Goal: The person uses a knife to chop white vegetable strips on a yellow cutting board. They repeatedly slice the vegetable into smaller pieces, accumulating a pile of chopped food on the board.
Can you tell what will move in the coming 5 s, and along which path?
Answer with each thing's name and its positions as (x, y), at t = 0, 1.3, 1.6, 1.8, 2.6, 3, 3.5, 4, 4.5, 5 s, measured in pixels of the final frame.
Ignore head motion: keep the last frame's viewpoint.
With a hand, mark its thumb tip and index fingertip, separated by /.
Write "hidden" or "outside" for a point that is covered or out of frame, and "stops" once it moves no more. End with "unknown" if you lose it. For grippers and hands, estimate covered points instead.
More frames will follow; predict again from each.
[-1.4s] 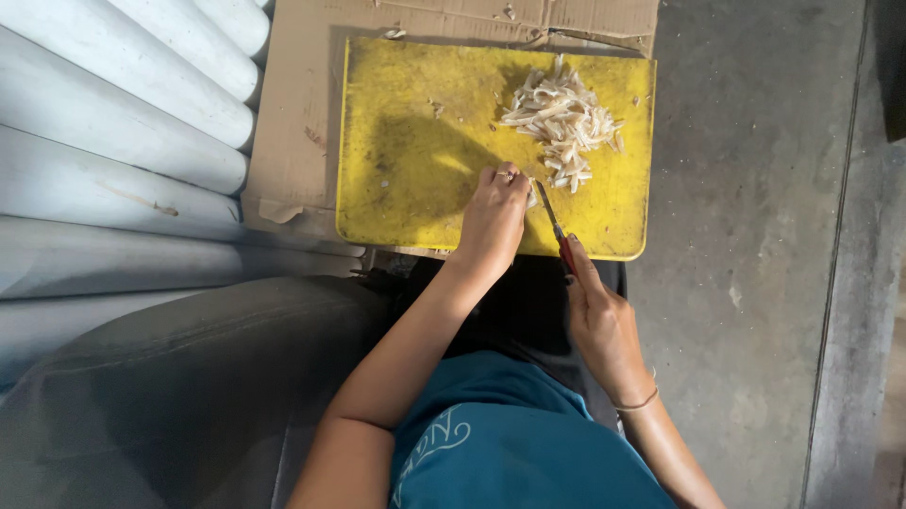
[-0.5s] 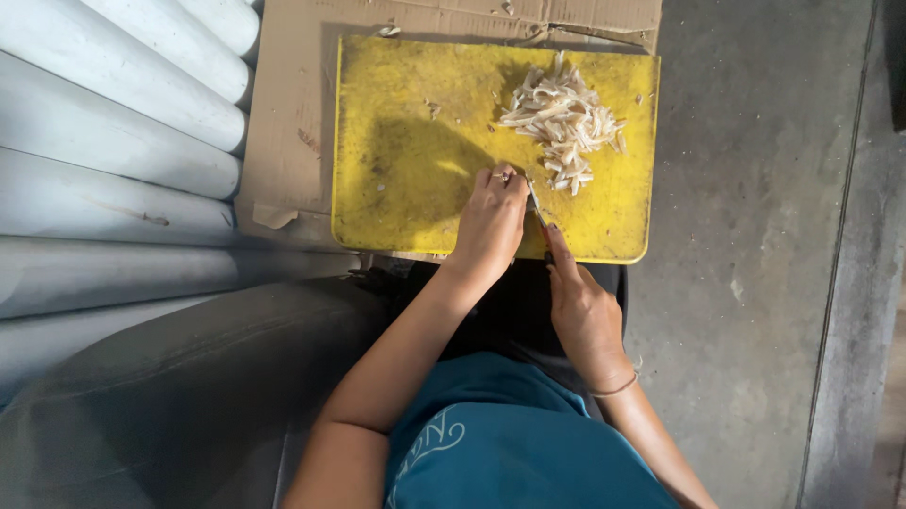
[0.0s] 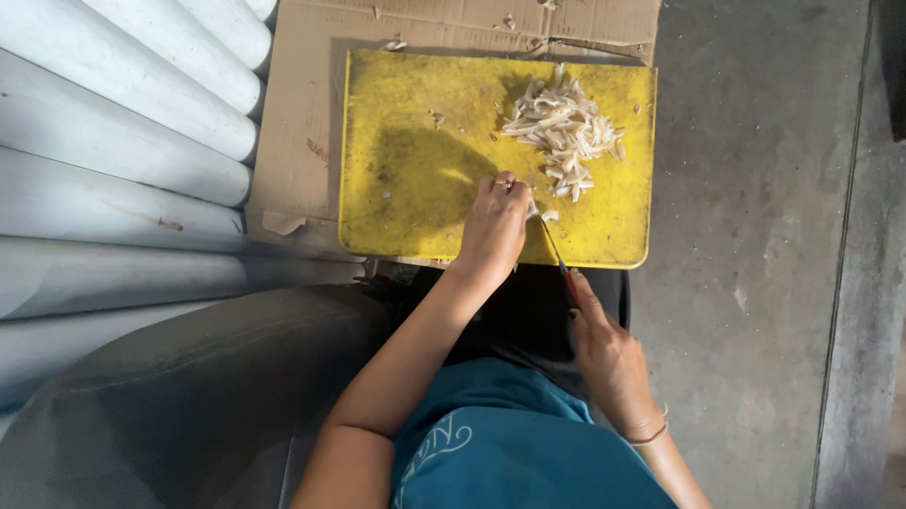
red-handled utility knife: (562, 266) (548, 239) (566, 264) (567, 253) (552, 238) (547, 237) (543, 231) (563, 255) (547, 239) (544, 230)
right hand: (575, 313)/(576, 270) (558, 285)/(559, 241) (581, 313)/(582, 268) (583, 305)/(585, 259) (566, 288)/(568, 245) (561, 286)/(560, 242) (552, 274)/(551, 230) (579, 302)/(579, 258) (559, 281)/(558, 239) (555, 276)/(554, 230)

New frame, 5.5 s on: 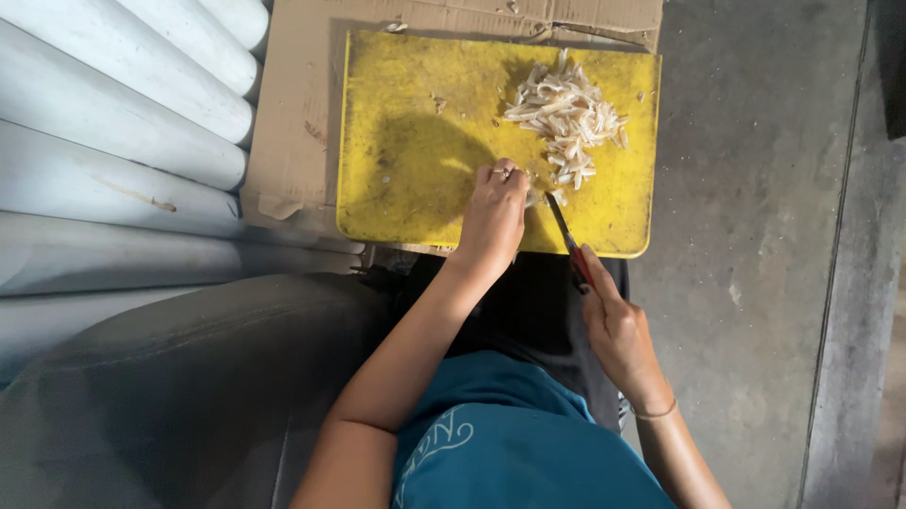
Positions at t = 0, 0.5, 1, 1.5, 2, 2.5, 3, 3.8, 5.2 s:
red-handled utility knife: (571, 243) (549, 227) (543, 211) (570, 254) (548, 227) (541, 215) (552, 244) (547, 227) (546, 227)
right hand: (586, 293)/(586, 248) (564, 274)/(562, 229) (551, 259)/(551, 214) (590, 301)/(588, 254) (563, 276)/(561, 231) (548, 256)/(549, 212) (565, 293)/(565, 248) (563, 274)/(561, 230) (562, 273)/(561, 230)

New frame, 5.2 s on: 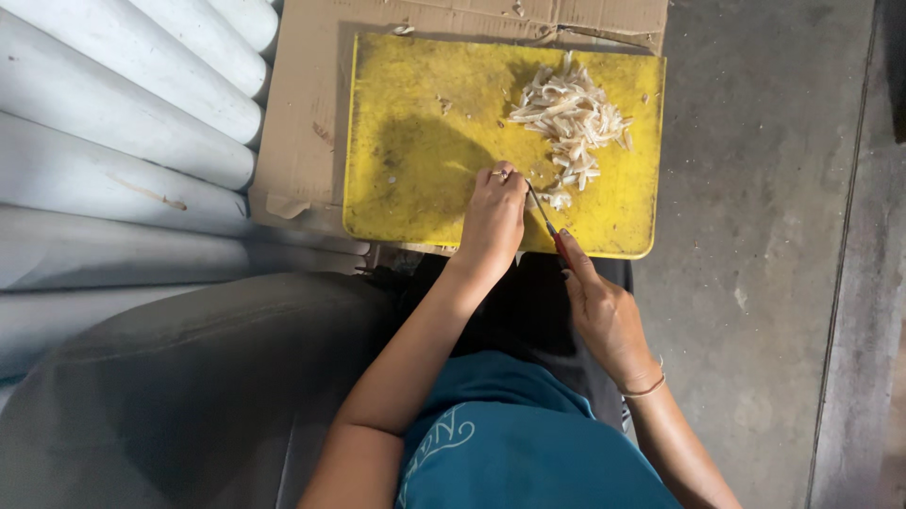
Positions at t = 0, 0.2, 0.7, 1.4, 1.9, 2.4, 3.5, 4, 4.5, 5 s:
red-handled utility knife: (552, 230) (549, 225) (552, 238) (553, 230) (543, 222) (551, 239) (576, 256) (589, 228) (548, 235) (544, 226)
right hand: (567, 276)/(567, 233) (563, 270)/(560, 225) (564, 285)/(564, 239) (571, 279)/(570, 234) (556, 267)/(554, 222) (564, 285)/(562, 239) (599, 301)/(596, 255) (605, 278)/(604, 233) (564, 282)/(561, 238) (556, 273)/(554, 228)

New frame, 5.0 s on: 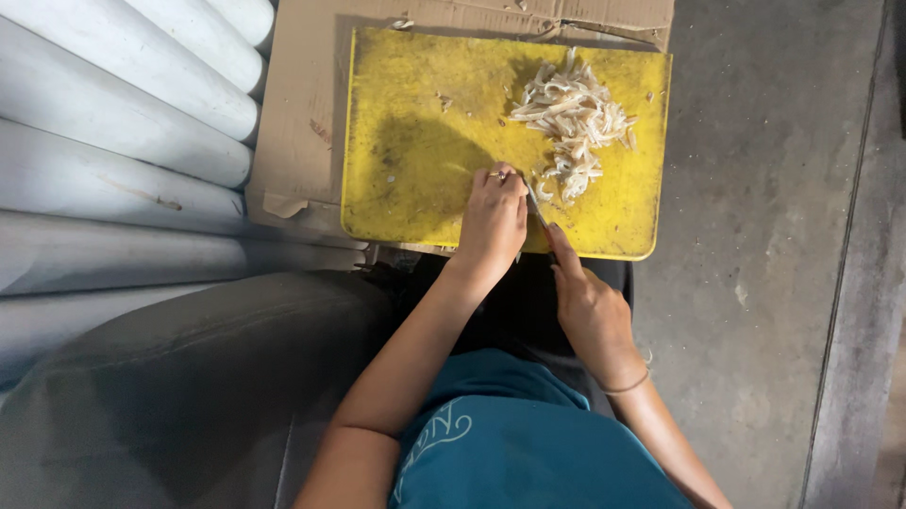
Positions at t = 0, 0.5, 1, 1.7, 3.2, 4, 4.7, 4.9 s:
red-handled utility knife: (545, 226) (575, 263) (587, 241) (558, 238) (561, 245) (547, 240) (569, 270) (583, 246)
right hand: (556, 274)/(555, 229) (596, 309)/(593, 263) (604, 292)/(604, 246) (578, 289)/(577, 243) (578, 297)/(580, 251) (557, 282)/(558, 238) (590, 320)/(588, 272) (602, 301)/(602, 255)

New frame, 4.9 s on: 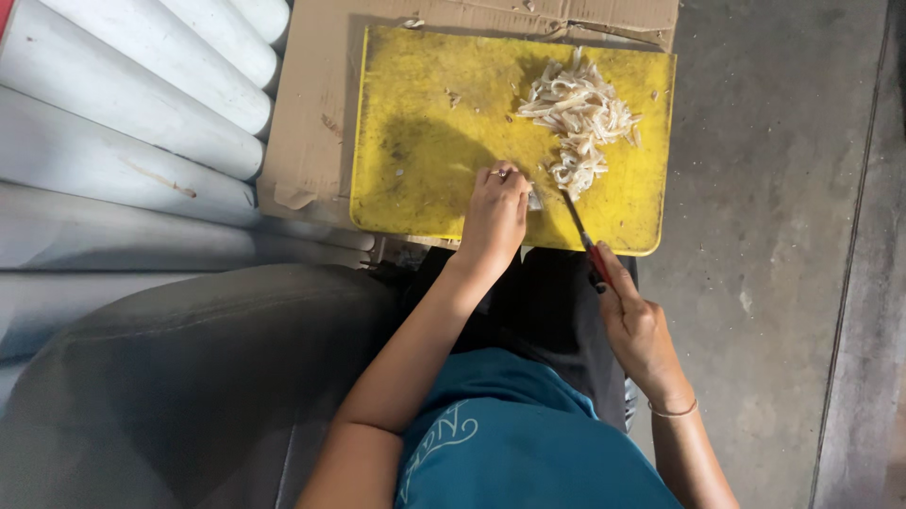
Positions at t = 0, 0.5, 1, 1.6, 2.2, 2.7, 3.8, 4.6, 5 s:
red-handled utility knife: (586, 240) (554, 229) (546, 218) (563, 255) (578, 232) (553, 230) (551, 238) (555, 236) (551, 230)
right hand: (605, 295)/(605, 249) (569, 276)/(568, 230) (558, 261)/(556, 217) (580, 304)/(580, 259) (594, 276)/(591, 231) (569, 278)/(569, 233) (562, 287)/(565, 241) (570, 285)/(572, 238) (561, 275)/(564, 232)

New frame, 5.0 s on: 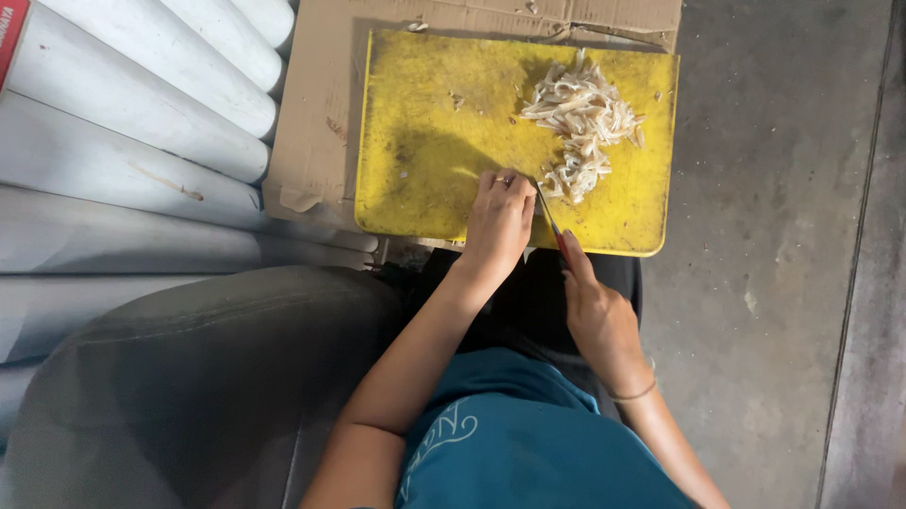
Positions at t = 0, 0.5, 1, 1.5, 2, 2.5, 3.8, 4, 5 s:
red-handled utility knife: (556, 232) (568, 232) (555, 238) (548, 213) (551, 219) (558, 240) (584, 258) (572, 237) (630, 202)
left hand: (529, 194)/(528, 192) (520, 203)/(532, 195) (518, 209)/(529, 195) (521, 206)/(531, 195) (521, 202)/(526, 197) (525, 196)/(527, 194) (534, 197)/(532, 201) (533, 197)/(533, 199) (583, 193)/(591, 149)
right hand: (566, 277)/(569, 234) (581, 282)/(585, 236) (568, 288)/(570, 243) (557, 261)/(558, 215) (561, 265)/(562, 220) (573, 289)/(574, 245) (605, 309)/(603, 263) (597, 284)/(591, 238) (642, 258)/(648, 211)

